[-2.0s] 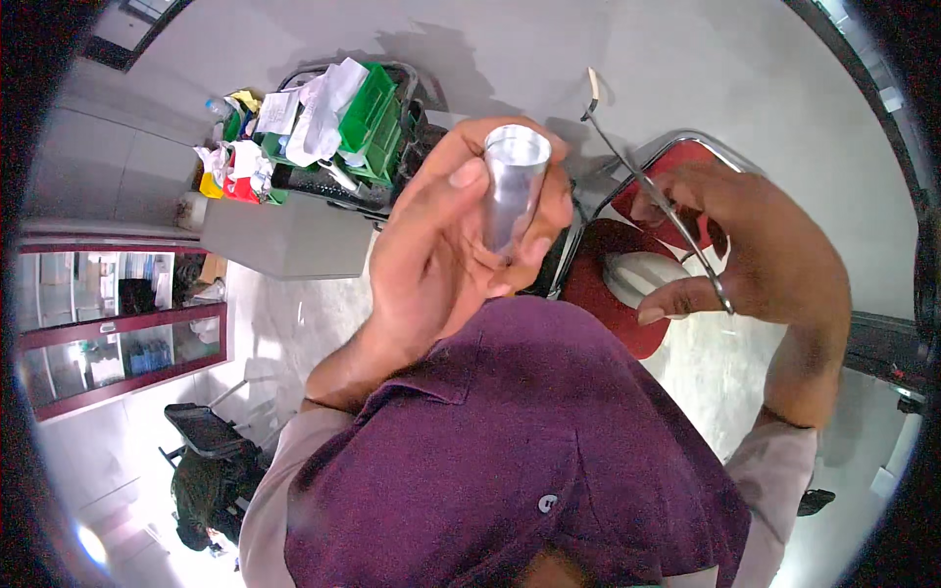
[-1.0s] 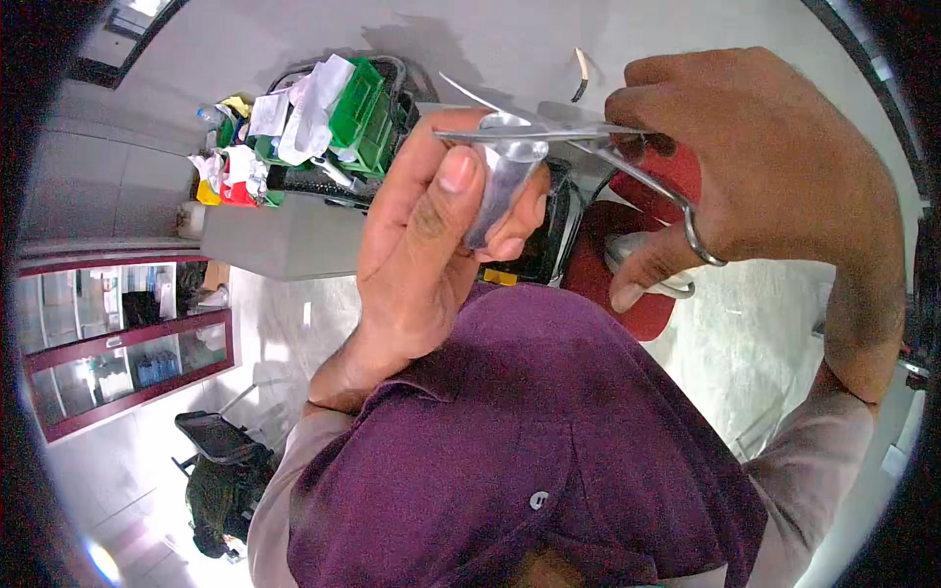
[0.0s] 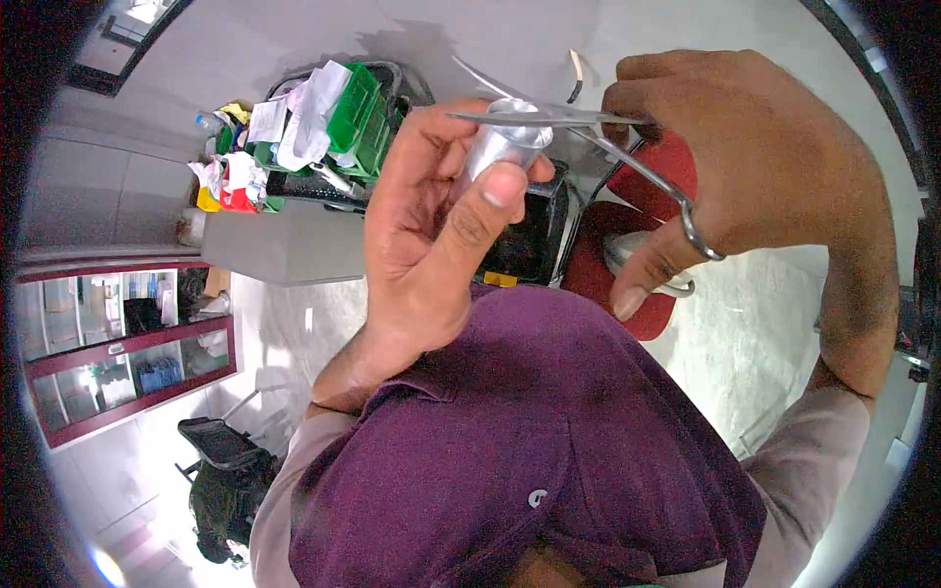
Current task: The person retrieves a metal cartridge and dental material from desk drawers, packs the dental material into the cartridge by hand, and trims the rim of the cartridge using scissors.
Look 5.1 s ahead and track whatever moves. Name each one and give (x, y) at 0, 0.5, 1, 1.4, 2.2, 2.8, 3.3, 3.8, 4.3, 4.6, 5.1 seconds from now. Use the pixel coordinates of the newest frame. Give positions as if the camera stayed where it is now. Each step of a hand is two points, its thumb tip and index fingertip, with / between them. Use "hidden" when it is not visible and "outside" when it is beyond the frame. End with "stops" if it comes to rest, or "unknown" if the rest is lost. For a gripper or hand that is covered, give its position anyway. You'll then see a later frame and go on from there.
silver metal cartridge: (501, 148) (503, 135) (486, 136) (479, 123) (466, 122) (456, 105) (471, 111) (449, 104) (461, 106) (460, 117) (479, 124)
steel scissors: (575, 121) (583, 106) (573, 99) (587, 112) (556, 93) (578, 87) (549, 88) (551, 88) (545, 94) (544, 90) (559, 98)
left hand: (506, 161)/(492, 104) (491, 161)/(479, 102) (482, 139)/(481, 86) (496, 152)/(453, 92) (480, 144)/(443, 91) (486, 118)/(437, 71) (493, 123)/(449, 71) (402, 90)/(451, 78) (416, 99)/(465, 83) (417, 103)/(473, 88) (412, 97)/(511, 102)
right hand: (647, 293)/(642, 134) (614, 261)/(664, 142) (658, 230)/(698, 130) (637, 297)/(647, 133) (629, 231)/(647, 109) (624, 246)/(650, 132) (595, 260)/(613, 118) (599, 213)/(643, 130) (593, 266)/(618, 131) (590, 224)/(625, 123) (622, 267)/(633, 131)

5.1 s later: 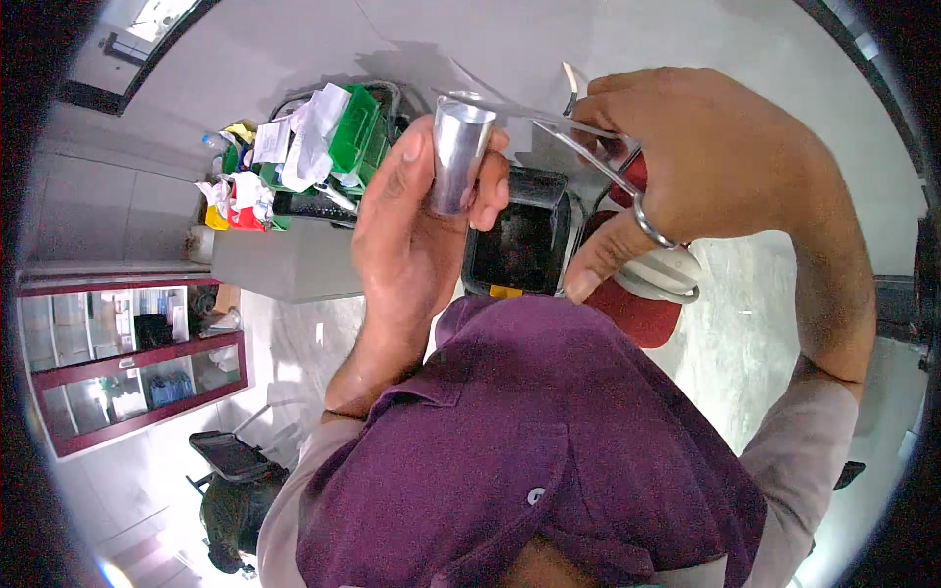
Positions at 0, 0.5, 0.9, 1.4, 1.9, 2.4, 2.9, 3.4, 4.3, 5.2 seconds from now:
silver metal cartridge: (460, 151) (459, 149) (440, 151) (436, 138) (445, 148) (428, 148) (437, 157) (419, 139) (422, 150) (375, 140)
steel scissors: (538, 119) (519, 114) (524, 109) (524, 121) (517, 118) (525, 125) (510, 133) (514, 132) (497, 130) (518, 230)
left hand: (395, 130)/(491, 127) (403, 136)/(480, 123) (376, 133)/(463, 127) (472, 144)/(427, 101) (470, 162)/(440, 114) (446, 145)/(425, 111) (469, 166)/(424, 113) (425, 147)/(411, 107) (451, 155)/(411, 109) (363, 123)/(395, 132)
right hand: (605, 280)/(615, 144) (584, 270)/(579, 111) (594, 224)/(610, 117) (586, 279)/(606, 152) (574, 274)/(603, 152) (577, 247)/(610, 155) (552, 295)/(598, 174) (558, 243)/(594, 162) (525, 277)/(587, 177) (524, 237)/(551, 274)

